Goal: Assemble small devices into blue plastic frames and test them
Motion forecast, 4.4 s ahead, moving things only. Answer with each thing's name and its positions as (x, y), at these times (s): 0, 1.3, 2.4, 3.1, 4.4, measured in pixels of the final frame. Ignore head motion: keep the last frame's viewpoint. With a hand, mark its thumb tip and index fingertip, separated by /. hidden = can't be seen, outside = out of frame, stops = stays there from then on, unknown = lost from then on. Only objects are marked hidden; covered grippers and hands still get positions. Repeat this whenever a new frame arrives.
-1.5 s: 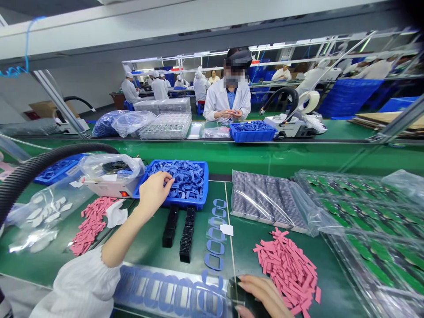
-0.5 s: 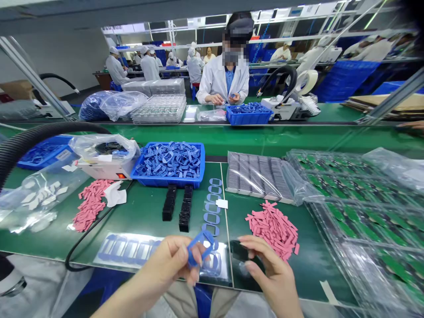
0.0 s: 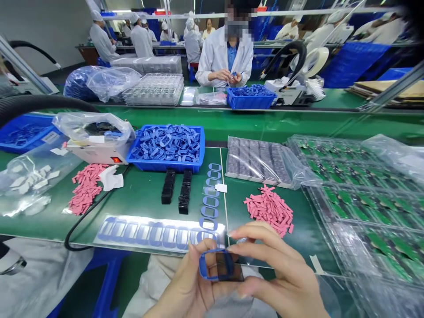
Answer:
blue plastic frame: (216, 265) (205, 263) (214, 268) (209, 271) (199, 290)
dark LCD glass: (229, 266) (206, 262) (214, 267) (209, 271) (199, 289)
left hand: (195, 240)/(219, 252) (199, 276)/(206, 247) (205, 275)/(219, 253) (195, 270)/(219, 260) (185, 292)/(214, 276)
right hand: (240, 289)/(231, 252) (216, 277)/(214, 253) (228, 288)/(229, 286) (215, 295)/(212, 248) (224, 271)/(219, 272)

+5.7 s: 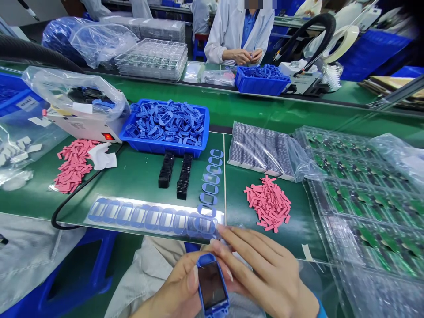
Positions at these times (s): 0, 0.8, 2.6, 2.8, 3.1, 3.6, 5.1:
blue plastic frame: (213, 286) (219, 304) (215, 298) (186, 278) (174, 292) hidden (32, 266)
dark LCD glass: (212, 284) (219, 307) (215, 297) (186, 276) (174, 289) hidden (32, 266)
white backlight panel: (216, 243) (234, 264) (228, 261) (204, 255) (197, 264) (124, 295) (37, 290)
left hand: (195, 272)/(215, 269) (204, 302)/(242, 309) (203, 283)/(237, 301) (175, 262)/(203, 275) (161, 273)/(190, 282) unknown
right hand: (229, 276)/(214, 246) (243, 286)/(220, 271) (252, 288)/(230, 273) (261, 263)/(255, 266) (244, 235)/(251, 227) (130, 299)/(112, 293) (33, 289)/(34, 292)

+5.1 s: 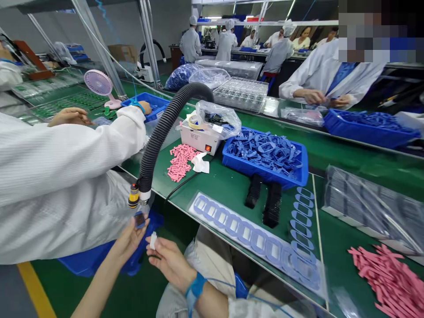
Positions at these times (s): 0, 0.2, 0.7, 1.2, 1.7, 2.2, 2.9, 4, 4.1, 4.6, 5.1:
blue plastic frame: (140, 220) (175, 223) (338, 291) (387, 311) (395, 308) outside (380, 316) outside outside outside outside
dark LCD glass: (140, 220) (175, 223) (337, 290) (387, 310) (395, 308) hidden hidden hidden hidden hidden hidden
white backlight panel: (153, 240) (187, 284) (383, 309) outside outside outside (379, 315) outside outside outside outside
left hand: (139, 220)/(142, 212) (176, 219)/(178, 216) (324, 283)/(332, 274) (383, 311)/(363, 284) (395, 315)/(368, 281) outside/(382, 293) (372, 307)/(360, 292) outside/(392, 311) outside/(394, 313) outside/(393, 315) outside/(383, 303)
right hand: (154, 239)/(148, 241) (194, 295)/(176, 277) (406, 314)/(354, 288) outside/(380, 311) outside outside outside outside outside outside unknown

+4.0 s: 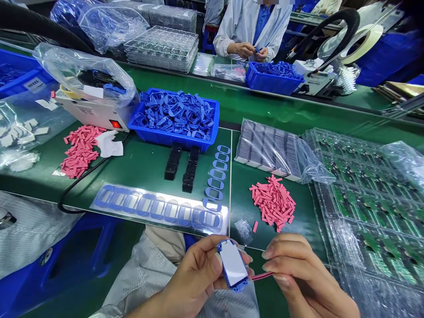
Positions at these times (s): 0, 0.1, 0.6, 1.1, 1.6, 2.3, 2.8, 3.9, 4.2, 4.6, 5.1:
blue plastic frame: (233, 265) (233, 265) (235, 270) (232, 263) (226, 253) (228, 255) (219, 259) (177, 241) (195, 242) (202, 238) (203, 235)
dark LCD glass: hidden hidden hidden hidden hidden hidden hidden (177, 243) (195, 243) (202, 238) (203, 236)
white backlight panel: (233, 263) (233, 263) (235, 268) (232, 262) (226, 252) (225, 252) (218, 260) hidden hidden hidden hidden
pink connector strip: (262, 276) (260, 275) (253, 280) (247, 270) (240, 260) (239, 253) hidden hidden hidden hidden hidden
left hand: (222, 257)/(233, 244) (223, 256)/(234, 245) (223, 263)/(234, 247) (223, 263)/(228, 240) (217, 260)/(219, 232) (224, 281)/(220, 259) (213, 275)/(226, 271) (177, 244)/(184, 232) (191, 241)/(198, 232) (200, 237)/(204, 228) (201, 232)/(208, 224)

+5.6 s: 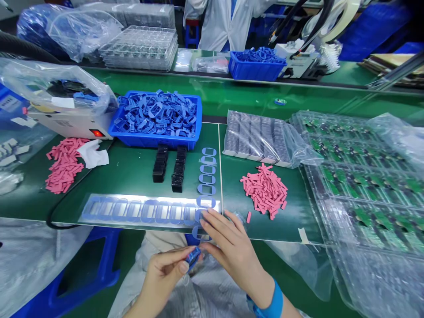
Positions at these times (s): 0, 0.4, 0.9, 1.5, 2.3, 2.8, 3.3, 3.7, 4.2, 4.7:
blue plastic frame: (193, 256) (194, 250) (195, 246) (159, 279) outside (31, 281) (6, 274) (63, 269) (129, 260) (173, 229)
dark LCD glass: hidden hidden hidden (159, 281) outside (31, 281) (6, 274) (63, 269) (129, 260) (173, 228)
blue-rimmed clear faceplate: (202, 232) (202, 227) (200, 225) (209, 316) (27, 267) (57, 249) (38, 278) outside (152, 263) (198, 247)
left hand: (190, 260)/(194, 250) (192, 253)/(196, 244) (194, 251)/(198, 241) (150, 282)/(163, 267) outside (25, 277)/(38, 268) (7, 272)/(11, 264) (61, 267)/(65, 257) (112, 251)/(141, 240) (158, 224)/(183, 216)
right hand: (205, 241)/(201, 223) (204, 234)/(200, 217) (207, 232)/(198, 218) (233, 305)/(201, 275) (38, 256)/(26, 270) (65, 241)/(58, 247) (49, 263)/(36, 282) outside (191, 241)/(168, 249) (229, 236)/(205, 232)

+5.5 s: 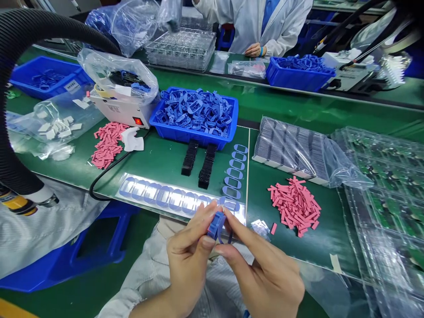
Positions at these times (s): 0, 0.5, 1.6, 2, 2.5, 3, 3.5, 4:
blue plastic frame: (216, 226) (220, 231) (231, 245) (229, 246) (226, 236) (230, 244) (226, 246) (223, 232)
blue-rimmed clear faceplate: (225, 230) (227, 234) (231, 251) (229, 251) (226, 240) (230, 248) (226, 251) (223, 237)
left hand: (213, 238)/(213, 216) (216, 246)/(219, 224) (220, 247)/(233, 243) (237, 254)/(235, 242) (220, 238)/(230, 236) (216, 247)/(227, 243) (221, 252)/(219, 244) (219, 239)/(217, 237)
right hand: (218, 244)/(231, 211) (220, 246)/(236, 216) (238, 246)/(230, 235) (238, 246)/(233, 245) (230, 241)/(241, 226) (241, 242)/(236, 236) (242, 254)/(235, 244) (239, 234)/(232, 232)

